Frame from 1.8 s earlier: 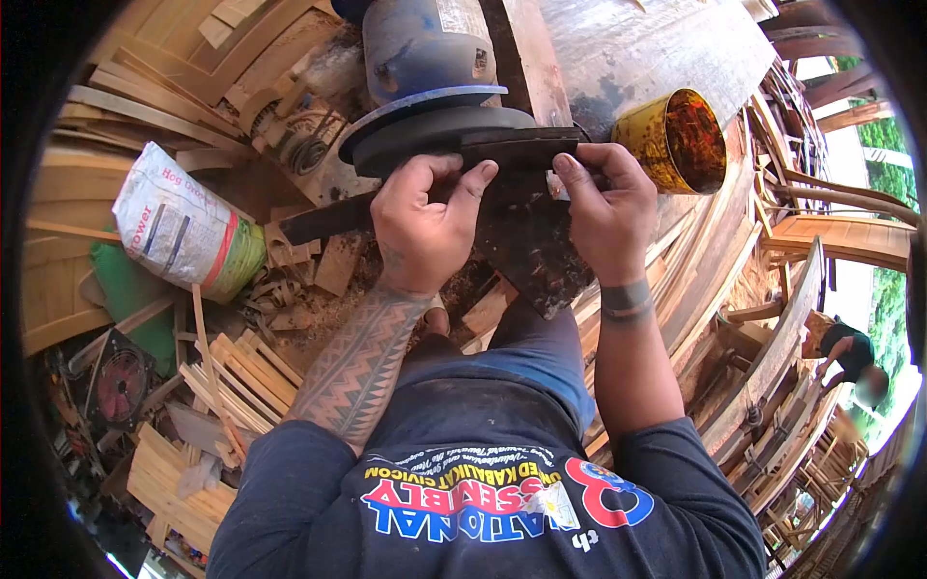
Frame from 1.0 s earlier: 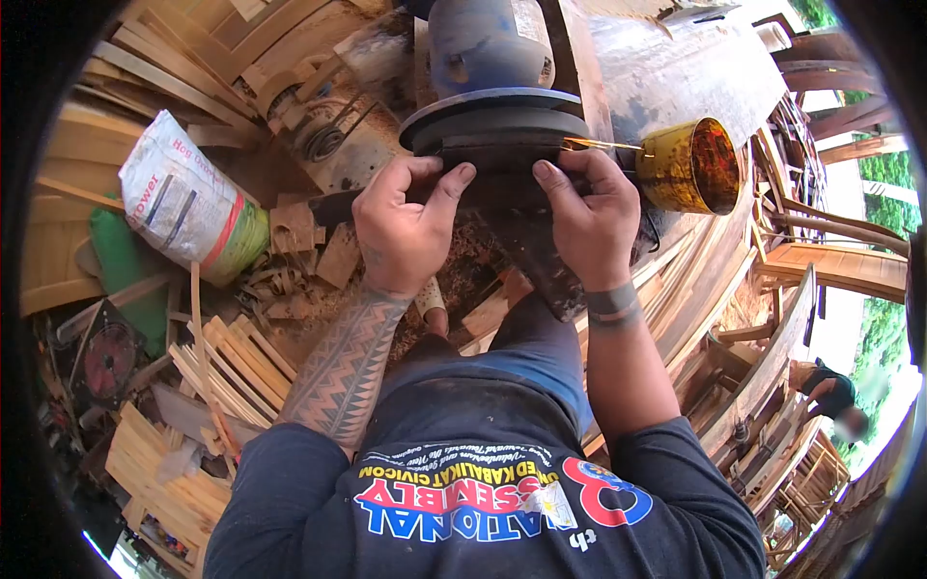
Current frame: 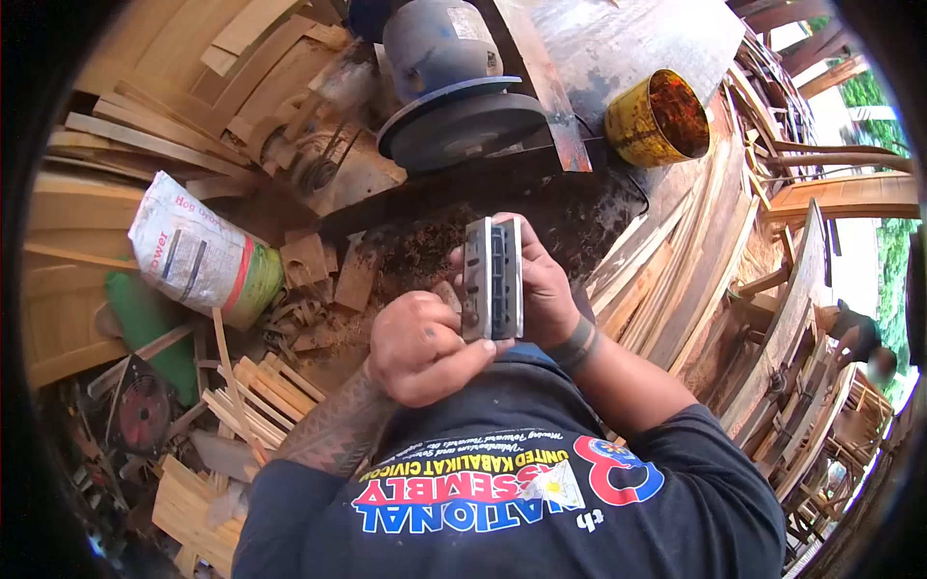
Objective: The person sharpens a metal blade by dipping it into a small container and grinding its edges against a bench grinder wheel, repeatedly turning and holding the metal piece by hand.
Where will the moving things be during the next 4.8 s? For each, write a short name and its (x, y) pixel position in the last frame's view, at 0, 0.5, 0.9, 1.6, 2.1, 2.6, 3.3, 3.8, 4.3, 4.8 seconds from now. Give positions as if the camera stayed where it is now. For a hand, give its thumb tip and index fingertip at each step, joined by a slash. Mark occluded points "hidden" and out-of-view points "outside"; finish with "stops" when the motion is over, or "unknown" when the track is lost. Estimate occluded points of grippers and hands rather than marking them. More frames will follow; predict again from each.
metal planer blade holder with blades: (492, 279) (499, 304) (507, 301) (513, 317) (527, 325) (530, 328) (529, 318) (523, 305) (514, 303) (676, 159)
left hand: (493, 348)/(487, 349) (497, 375)/(477, 359) (498, 365)/(484, 337) (503, 378)/(495, 353) (524, 420)/(529, 368) (542, 426)/(557, 352) (548, 422)/(575, 347) (544, 414)/(570, 338) (533, 409)/(553, 325) (504, 405)/(507, 314)
right hand: (508, 247)/(495, 219) (495, 260)/(474, 243) (511, 252)/(480, 236) (515, 259)/(485, 240) (520, 267)/(492, 246) (504, 307)/(480, 288) (493, 323)/(482, 286) (493, 293)/(470, 269) (494, 277)/(468, 250) (684, 122)/(664, 107)

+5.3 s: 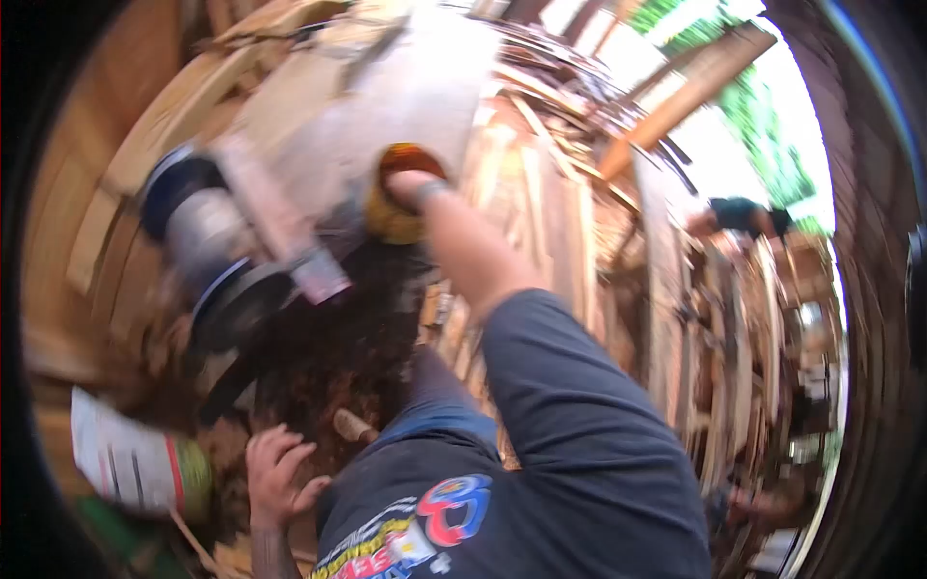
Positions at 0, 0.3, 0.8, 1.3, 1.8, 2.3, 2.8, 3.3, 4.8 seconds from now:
metal planer blade holder with blades: hidden hidden hidden hidden hidden hidden (383, 178) (279, 368) (243, 323)
left hand: (333, 484)/(307, 451) (310, 492)/(303, 478) (308, 483)/(298, 470) (310, 487)/(300, 475) (310, 487)/(299, 475) (304, 484)/(291, 472) (309, 436)/(309, 426) (275, 403)/(264, 392) (231, 343)/(225, 357)
right hand: (418, 188)/(406, 174) (382, 207)/(381, 209) (375, 212)/(372, 204) (367, 208)/(367, 202) (366, 205)/(368, 202) (402, 186)/(401, 184) (381, 180)/(390, 155) (279, 363)/(285, 328) (262, 309)/(277, 292)

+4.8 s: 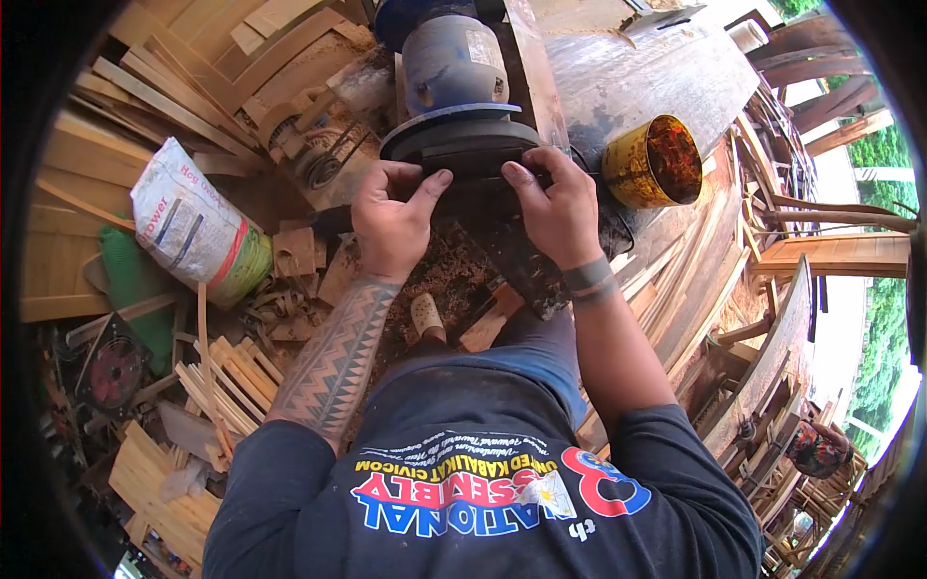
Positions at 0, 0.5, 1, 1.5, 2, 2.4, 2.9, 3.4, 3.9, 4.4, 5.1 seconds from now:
metal planer blade holder with blades: (472, 162) (475, 161) (469, 162) (451, 165) (461, 161) (496, 155) (520, 156) (483, 158) (442, 163) (428, 165) (484, 158)
left hand: (445, 172)/(422, 180) (446, 174)/(426, 183) (441, 175)/(421, 183) (420, 177)/(402, 188) (433, 175)/(411, 182) (470, 170)/(449, 175) (494, 168)/(472, 171) (452, 170)/(433, 177) (414, 175)/(398, 184) (398, 180)/(383, 192) (455, 170)/(434, 178)
right hand: (508, 165)/(527, 161) (508, 167)/(528, 160) (503, 167)/(522, 163) (484, 171)/(506, 167) (496, 169)/(514, 165) (531, 165)/(545, 162) (550, 165)/(561, 163) (515, 165)/(532, 163) (479, 168)/(498, 167) (461, 172)/(484, 170) (517, 164)/(533, 160)

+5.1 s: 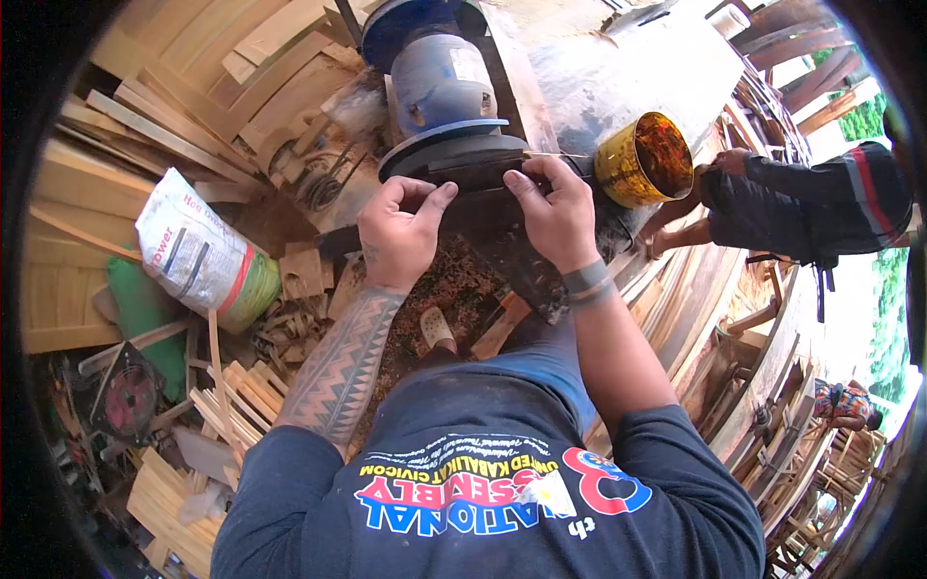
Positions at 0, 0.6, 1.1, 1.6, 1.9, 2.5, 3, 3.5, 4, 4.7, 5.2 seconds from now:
metal planer blade holder with blades: (477, 172) (510, 166) (503, 165) (478, 171) (462, 175) (459, 173) (493, 167) (492, 170) (465, 177) (447, 178) (454, 177)
left hand: (450, 186)/(431, 195) (487, 182)/(467, 187) (481, 183)/(460, 190) (450, 186)/(432, 194) (435, 190)/(417, 200) (432, 190)/(414, 200) (469, 184)/(450, 191) (466, 185)/(447, 193) (439, 191)/(420, 199) (418, 193)/(402, 203) (426, 192)/(410, 202)
right hand: (509, 175)/(524, 170) (541, 173)/(552, 170) (536, 173)/(550, 171) (511, 175)/(526, 170) (494, 179)/(512, 175) (492, 179)/(509, 176) (526, 173)/(539, 171) (522, 174)/(537, 171) (496, 180)/(513, 175) (478, 184)/(496, 179) (486, 181)/(502, 177)

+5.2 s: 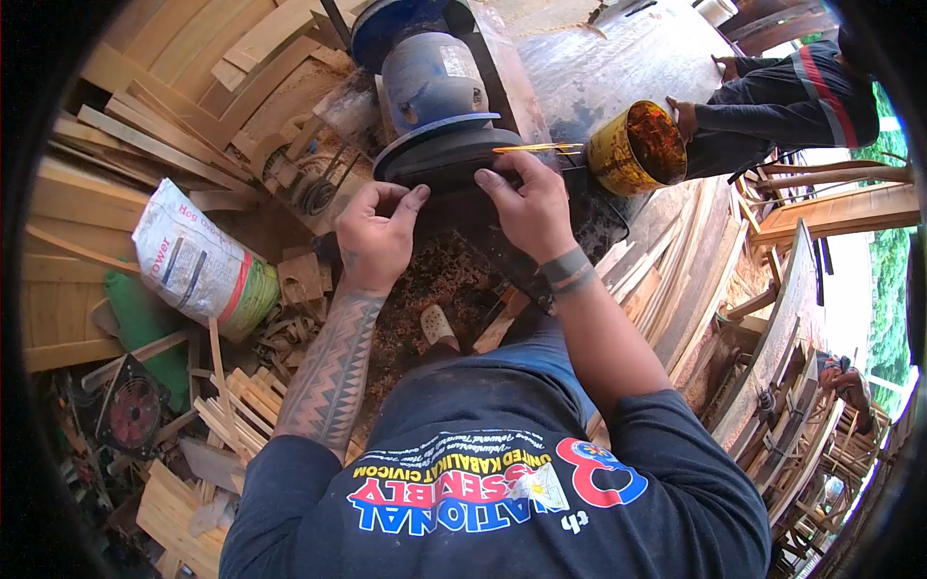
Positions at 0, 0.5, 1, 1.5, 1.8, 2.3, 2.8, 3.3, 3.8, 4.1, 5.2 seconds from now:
metal planer blade holder with blades: (449, 172) (497, 161) (472, 166) (447, 172) (434, 192) (463, 318) (484, 340) (499, 353) (502, 352) (500, 348) (512, 385)
left hand: (422, 187)/(406, 199) (473, 176)/(454, 182) (449, 181)/(429, 189) (422, 188)/(405, 196) (414, 211)/(394, 221) (437, 360)/(391, 348) (465, 396)/(441, 404) (484, 415)/(470, 427) (492, 423)/(488, 427) (491, 417)/(489, 420) (491, 431)/(482, 434)
right hand: (481, 175)/(497, 170) (528, 163)/(540, 162) (505, 168)/(519, 164) (480, 173)/(498, 171) (475, 190)/(487, 185) (502, 313)/(515, 283) (508, 313)/(519, 284) (514, 317)/(520, 289) (513, 320)/(513, 287) (509, 319)/(506, 288) (516, 346)/(512, 309)

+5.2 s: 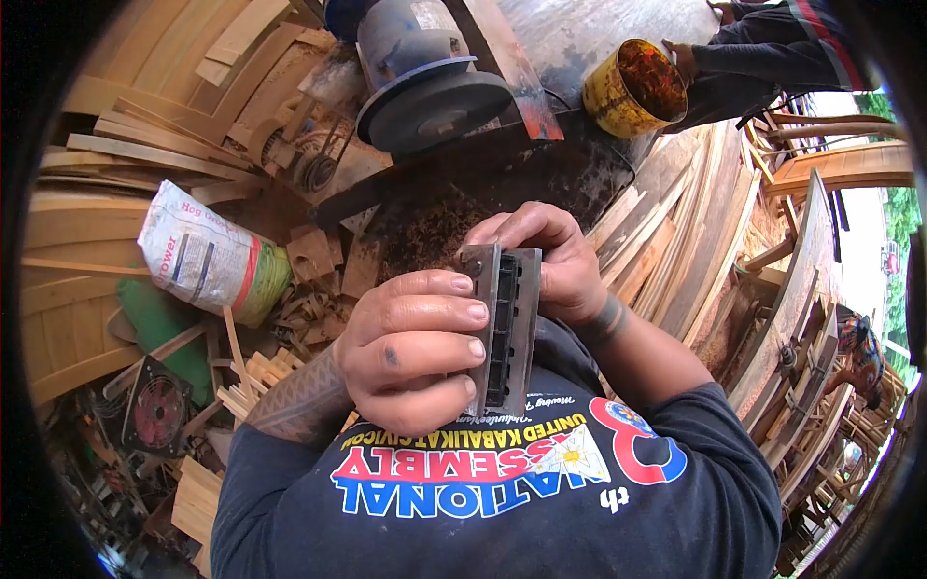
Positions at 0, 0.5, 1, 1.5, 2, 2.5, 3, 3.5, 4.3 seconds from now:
metal planer blade holder with blades: (500, 327) (489, 329) (478, 335) (479, 348) (481, 337) (484, 337) (485, 343) (487, 344) (671, 65)
left hand: (479, 379)/(465, 381) (500, 390)/(495, 380) (503, 410)/(513, 381) (500, 400)/(507, 368) (494, 394)/(518, 411) (504, 398)/(512, 409) (505, 395)/(509, 333) (515, 393)/(507, 279) (554, 276)/(544, 236)
right hand: (504, 285)/(496, 246) (491, 289)/(474, 253) (494, 307)/(469, 270) (491, 303)/(469, 266) (487, 298)/(465, 258) (486, 296)/(466, 261) (498, 293)/(481, 259) (505, 288)/(489, 253) (678, 58)/(689, 55)

